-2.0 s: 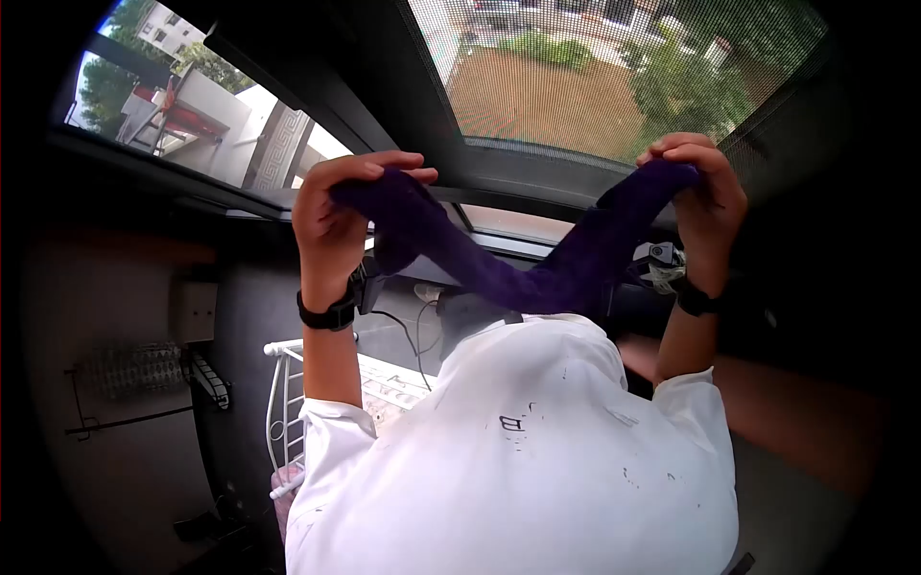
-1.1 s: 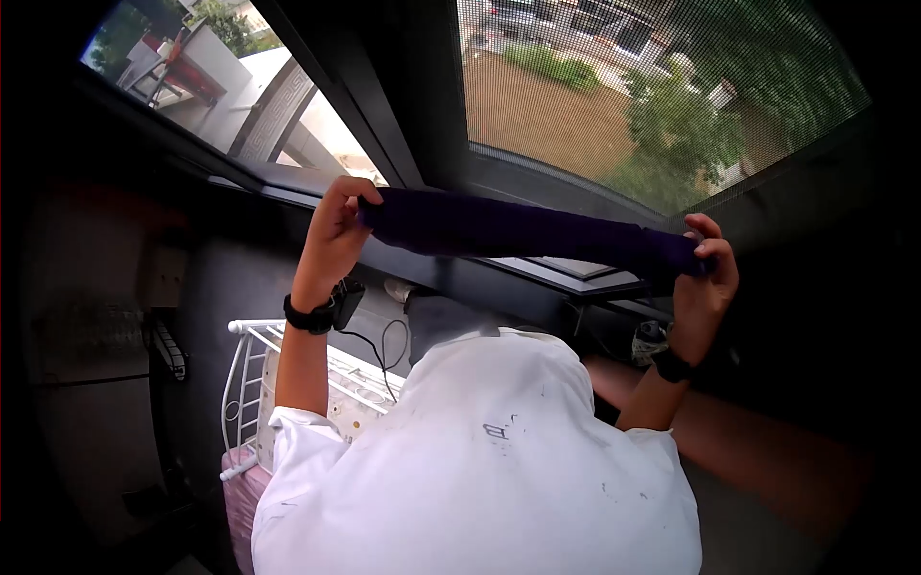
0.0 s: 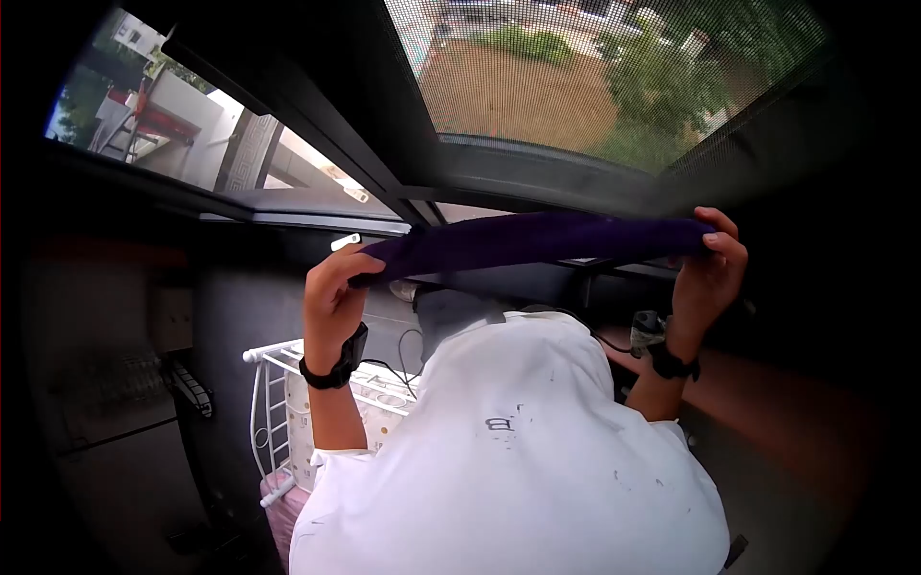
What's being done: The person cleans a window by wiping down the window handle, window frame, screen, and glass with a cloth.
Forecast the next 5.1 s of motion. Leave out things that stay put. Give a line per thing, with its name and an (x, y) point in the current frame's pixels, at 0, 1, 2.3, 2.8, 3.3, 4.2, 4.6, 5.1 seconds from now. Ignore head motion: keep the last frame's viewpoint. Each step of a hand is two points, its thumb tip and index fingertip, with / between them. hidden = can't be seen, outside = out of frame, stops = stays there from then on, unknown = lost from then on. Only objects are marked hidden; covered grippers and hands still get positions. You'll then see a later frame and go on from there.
purple cloth: (535, 237) (503, 178) (447, 79) (159, 275) (223, 136) (230, 138) (220, 142) (226, 155)
left hand: (358, 288)/(373, 268) (398, 107)/(429, 71) (204, 94)/(201, 78) (282, 124)/(220, 84) (229, 94)/(258, 91) (236, 135)/(244, 90) (220, 139)/(242, 98) (213, 144)/(220, 95)
right hand: (689, 240)/(710, 240) (596, 269)/(602, 238) (618, 228)/(799, 177) (185, 473)/(165, 482) (155, 343)/(133, 343) (284, 84)/(313, 42) (229, 112)/(285, 33) (265, 99)/(293, 47)

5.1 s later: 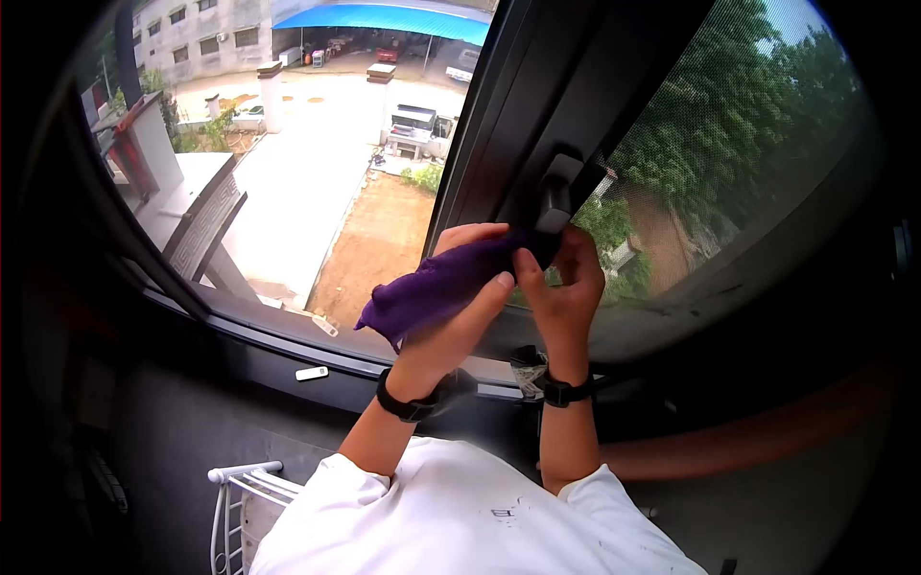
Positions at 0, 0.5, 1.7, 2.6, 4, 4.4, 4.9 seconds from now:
purple cloth: (453, 282) (434, 257) (454, 301) (476, 223) (475, 279) (485, 242) (518, 249)
left hand: (508, 278)/(504, 232) (509, 253)/(513, 222) (506, 288)/(508, 252) (500, 231)/(510, 191) (435, 282)/(424, 260) (455, 223)/(442, 195) (498, 221)/(492, 219)
right hand: (514, 253)/(549, 225) (529, 260)/(556, 225) (520, 273)/(551, 231) (557, 256)/(572, 226) (530, 268)/(573, 248) (526, 276)/(569, 234) (566, 263)/(568, 236)

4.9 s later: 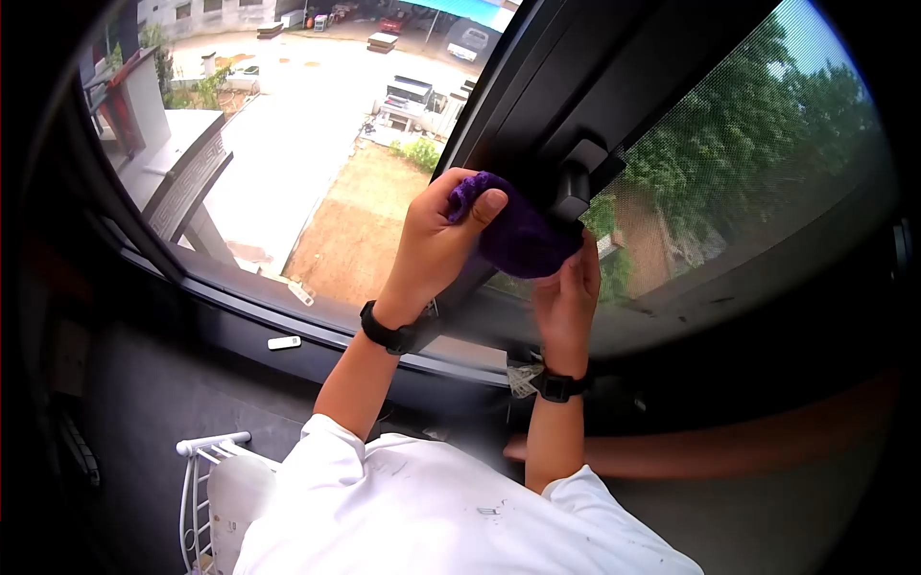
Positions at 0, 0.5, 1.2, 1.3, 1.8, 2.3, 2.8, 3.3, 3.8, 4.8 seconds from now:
purple cloth: (521, 233) (541, 231) (538, 242) (539, 239) (546, 240) (544, 237) (540, 238) (541, 242) (536, 235) (560, 218)
left hand: (508, 200)/(497, 197) (523, 235)/(506, 195) (510, 256)/(500, 222) (512, 263)/(502, 226) (526, 277)/(510, 247) (520, 248)/(504, 186) (521, 243)/(518, 196) (522, 272)/(497, 223) (522, 254)/(512, 204) (554, 196)/(529, 184)
right hand: (568, 253)/(571, 225) (535, 252)/(563, 208) (559, 270)/(568, 230) (533, 267)/(567, 216) (559, 266)/(589, 230) (557, 272)/(586, 239) (547, 281)/(569, 265) (527, 282)/(577, 240) (523, 260)/(565, 229) (554, 232)/(583, 209)

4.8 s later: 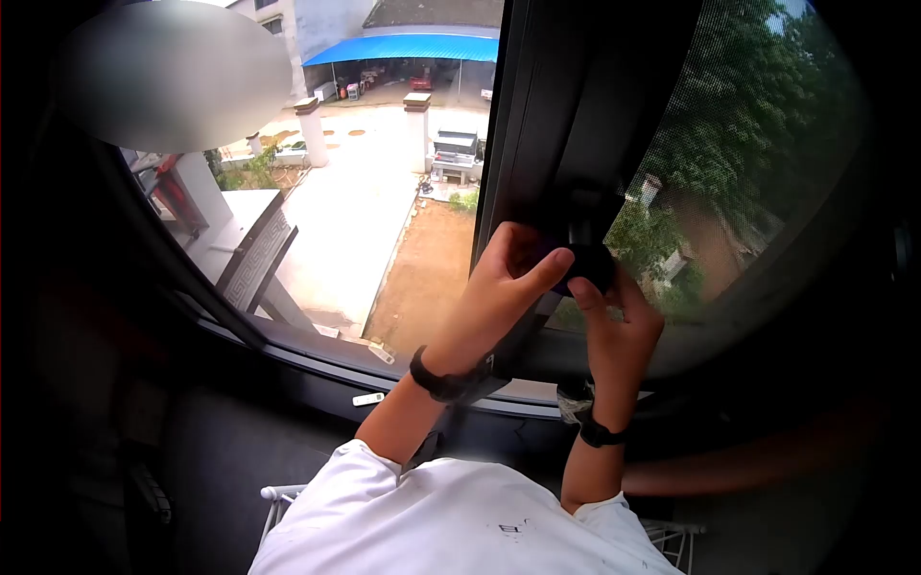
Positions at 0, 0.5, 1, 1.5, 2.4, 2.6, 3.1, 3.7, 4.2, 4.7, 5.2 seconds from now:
purple cloth: (578, 264) (566, 259) (572, 264) (542, 304) (562, 250) (570, 249) (573, 260) (540, 297) (548, 260) (541, 300) (533, 290)
left hand: (564, 248)/(549, 238) (578, 235)/(554, 226) (577, 237)/(559, 223) (533, 285)/(525, 266) (541, 241)/(552, 237) (562, 229)/(546, 220) (565, 230)/(563, 225) (551, 294)/(526, 278) (566, 262)/(542, 244) (542, 287)/(531, 268) (500, 267)/(517, 251)
right hand: (573, 278)/(602, 250) (584, 276)/(591, 255) (586, 278)/(583, 265) (558, 319)/(565, 301) (593, 262)/(602, 246) (597, 264)/(604, 255) (586, 265)/(602, 271) (568, 301)/(573, 297) (586, 261)/(588, 257) (553, 299)/(564, 292) (553, 289)/(570, 282)

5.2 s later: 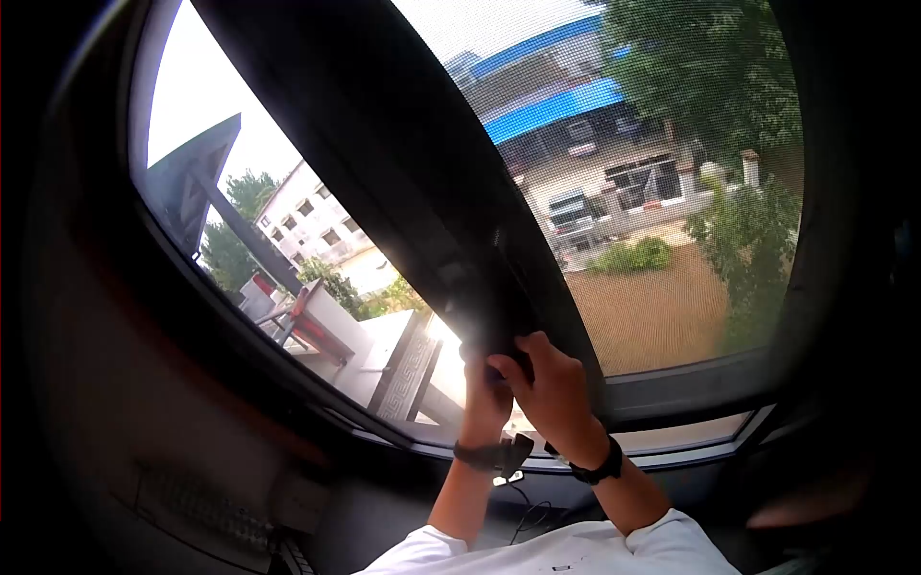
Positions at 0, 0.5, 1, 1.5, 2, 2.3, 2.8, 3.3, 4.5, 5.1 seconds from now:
purple cloth: (499, 362) (493, 358) (494, 343) (520, 373) (520, 370) (502, 341) (511, 355) (527, 367) (503, 358) (512, 365)
left hand: (466, 350)/(499, 329) (457, 357)/(503, 343) (458, 332)/(498, 319) (493, 369)/(527, 362) (509, 371)/(524, 369) (479, 344)/(505, 344) (494, 353)/(516, 342) (515, 369)/(521, 361) (508, 354)/(506, 339) (521, 369)/(512, 349)
right hand: (497, 360)/(523, 347) (508, 369)/(525, 354) (497, 339)/(514, 329) (533, 373)/(549, 364) (535, 367)/(553, 364) (524, 335)/(539, 334) (525, 354)/(543, 348) (550, 371)/(566, 371) (514, 361)/(532, 341) (525, 365)/(537, 345)

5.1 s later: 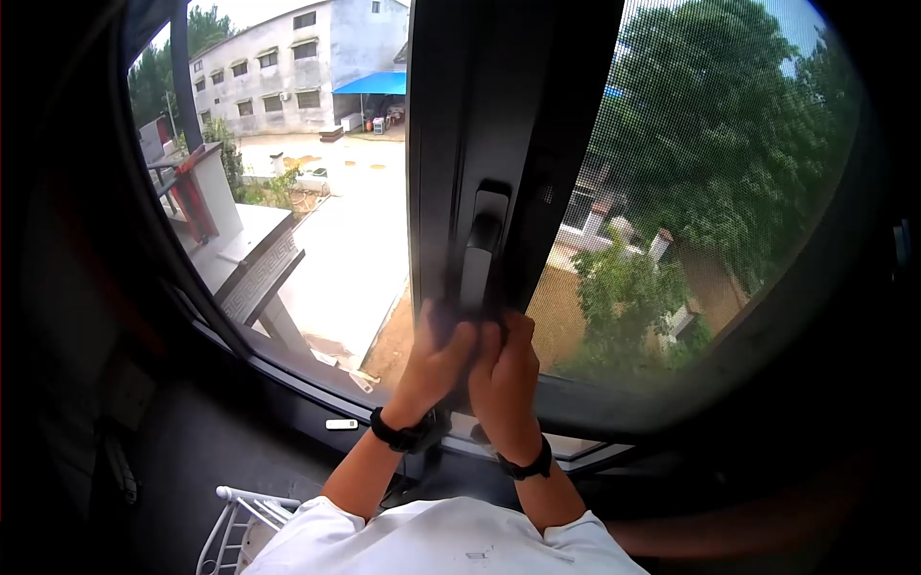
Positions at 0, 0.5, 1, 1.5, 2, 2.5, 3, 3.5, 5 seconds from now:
purple cloth: (463, 321) (463, 299) (472, 305) (467, 324) (471, 303) (466, 327) (473, 276) (459, 295) (446, 309)
left hand: (468, 328)/(462, 302) (469, 294)/(464, 273) (476, 303)/(472, 285) (472, 326)/(466, 304) (488, 306)/(462, 285) (487, 326)/(457, 306) (500, 273)/(470, 264) (467, 291)/(464, 267) (459, 316)/(439, 279)
right hand: (490, 327)/(506, 311) (489, 307)/(508, 289) (491, 311)/(504, 294) (491, 337)/(501, 324) (499, 309)/(507, 298) (496, 327)/(503, 317) (513, 277)/(511, 273) (487, 306)/(504, 292) (480, 314)/(488, 306)

